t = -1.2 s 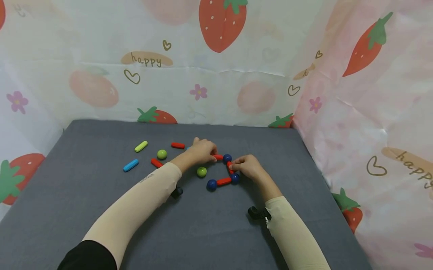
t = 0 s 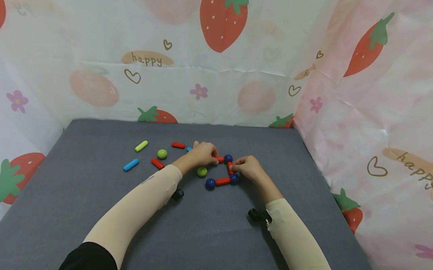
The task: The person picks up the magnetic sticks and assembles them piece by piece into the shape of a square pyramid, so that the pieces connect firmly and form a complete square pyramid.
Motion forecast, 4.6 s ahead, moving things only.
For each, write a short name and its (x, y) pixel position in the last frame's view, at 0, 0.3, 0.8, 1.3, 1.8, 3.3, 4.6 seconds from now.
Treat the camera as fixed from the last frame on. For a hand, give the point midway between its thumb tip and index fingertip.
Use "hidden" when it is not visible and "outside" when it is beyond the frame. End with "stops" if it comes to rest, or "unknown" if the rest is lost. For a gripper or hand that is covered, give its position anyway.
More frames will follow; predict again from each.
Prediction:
left hand: (216, 159) (216, 159) (216, 159) (216, 158) (207, 158) (203, 164) (207, 166)
right hand: (228, 164) (229, 158) (223, 154) (223, 155) (223, 154) (225, 159) (225, 161)

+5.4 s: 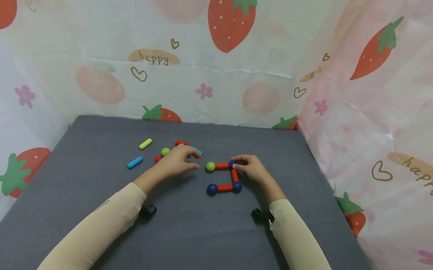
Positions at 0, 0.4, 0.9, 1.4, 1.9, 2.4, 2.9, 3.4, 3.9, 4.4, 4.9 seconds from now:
light blue magnetic stick: (135, 162) (135, 162) (135, 162) (135, 162) (136, 161) (141, 157) (156, 156) (176, 162) (193, 168) (203, 173) (208, 176)
left hand: (199, 160) (178, 158) (152, 153) (144, 157) (143, 160) (147, 156) (161, 154) (177, 157) (193, 163) (202, 168) (207, 172)

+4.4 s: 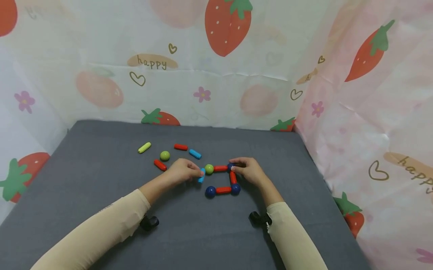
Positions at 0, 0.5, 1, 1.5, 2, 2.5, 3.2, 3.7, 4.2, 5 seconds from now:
magnetic frame of blue balls and red sticks: (226, 181) (224, 180) (222, 179) (220, 178) (219, 179) (218, 179) (211, 179) (208, 179) stops
red magnetic stick: (221, 169) (220, 168) (220, 168) (219, 168) (218, 168) (218, 168) (211, 168) stops
green magnetic ball: (209, 169) (209, 168) (209, 167) (208, 166) (207, 167) (206, 167) (199, 168) stops
left hand: (201, 171) (206, 174) (206, 174) (207, 174) (205, 174) (203, 179) (198, 184) (193, 183) (178, 172) (163, 163)
right hand: (227, 163) (227, 162) (227, 163) (226, 163) (225, 164) (225, 164) (217, 163) stops

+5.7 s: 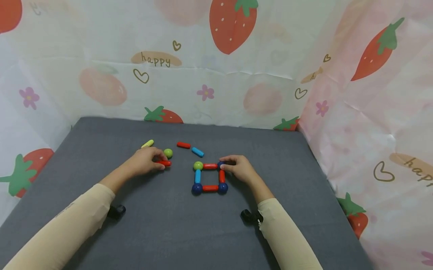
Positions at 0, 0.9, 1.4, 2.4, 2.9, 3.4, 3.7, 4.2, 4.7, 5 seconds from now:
red magnetic stick: (210, 167) (210, 166) (211, 166) (211, 166) (211, 166) (211, 166) (211, 166) (203, 168) (201, 174) (199, 175)
green magnetic ball: (198, 167) (198, 166) (198, 166) (198, 166) (199, 165) (199, 165) (199, 166) (194, 174) (198, 185) (199, 187)
light blue magnetic stick: (198, 177) (199, 176) (199, 174) (200, 173) (199, 173) (198, 173) (198, 173) (202, 184) (211, 189) (212, 188)
red magnetic stick: (164, 163) (195, 175) (198, 180) (198, 180) (199, 179) (199, 180) (199, 181) (211, 185) (224, 183) (226, 181)
left hand: (168, 163) (195, 174) (198, 179) (199, 179) (199, 178) (198, 162) (200, 163) (196, 172) (198, 182) (198, 184)
right hand: (217, 161) (217, 161) (217, 161) (220, 176) (220, 183) (220, 183) (220, 183) (223, 174) (220, 165) (219, 163)

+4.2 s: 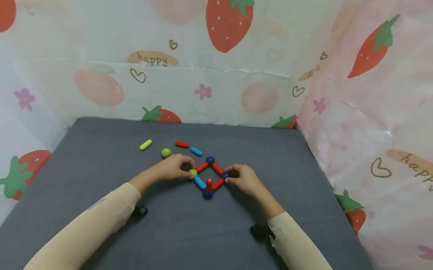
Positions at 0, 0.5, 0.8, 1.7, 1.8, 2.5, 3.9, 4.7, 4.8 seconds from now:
red magnetic stick: (202, 167) (199, 173) stops
green magnetic ball: (193, 173) (197, 185) (198, 187) (197, 187) stops
light blue magnetic stick: (200, 183) (209, 188) stops
red magnetic stick: (209, 184) (223, 182) stops
yellow magnetic stick: (145, 145) (145, 145) (145, 145) hidden hidden (147, 143) (163, 140) (193, 177) (194, 178)
left hand: (194, 172) (196, 182) (197, 184) (179, 151) (171, 142) (153, 141) (166, 141) (193, 175) (194, 176)
right hand: (221, 173) (219, 164) (217, 162) stops

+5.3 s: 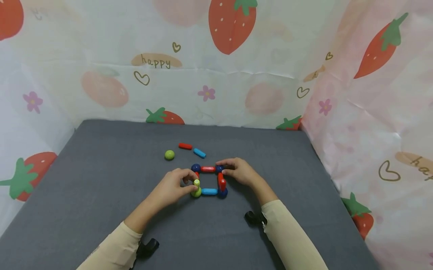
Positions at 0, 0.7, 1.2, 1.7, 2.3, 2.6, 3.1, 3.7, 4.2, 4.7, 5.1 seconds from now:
red magnetic stick: (197, 175) (197, 176) (197, 176) (196, 176) (197, 176) (196, 181) (202, 189) (212, 194) stops
green magnetic ball: (196, 192) (196, 192) (196, 192) (196, 192) (196, 191) (200, 194) (212, 198) (226, 195) stops
light blue magnetic stick: (210, 192) (210, 191) (210, 191) (210, 192) (210, 191) (214, 191) (221, 189) (225, 181) stops
red magnetic stick: (223, 184) (223, 185) (223, 185) (223, 185) (223, 185) (226, 182) (229, 173) (227, 166) stops
yellow magnetic stick: (197, 184) (197, 184) (197, 185) (197, 185) (197, 184) (201, 187) (214, 191) (228, 188) stops
left hand: (198, 182) (198, 181) (195, 181) (194, 163) (197, 164) (195, 168) (193, 178) (198, 189) (198, 190) (198, 167) (200, 150)
right hand: (216, 165) (224, 175) (221, 185) (220, 187) (219, 187) (223, 185) (225, 176) (222, 168) stops

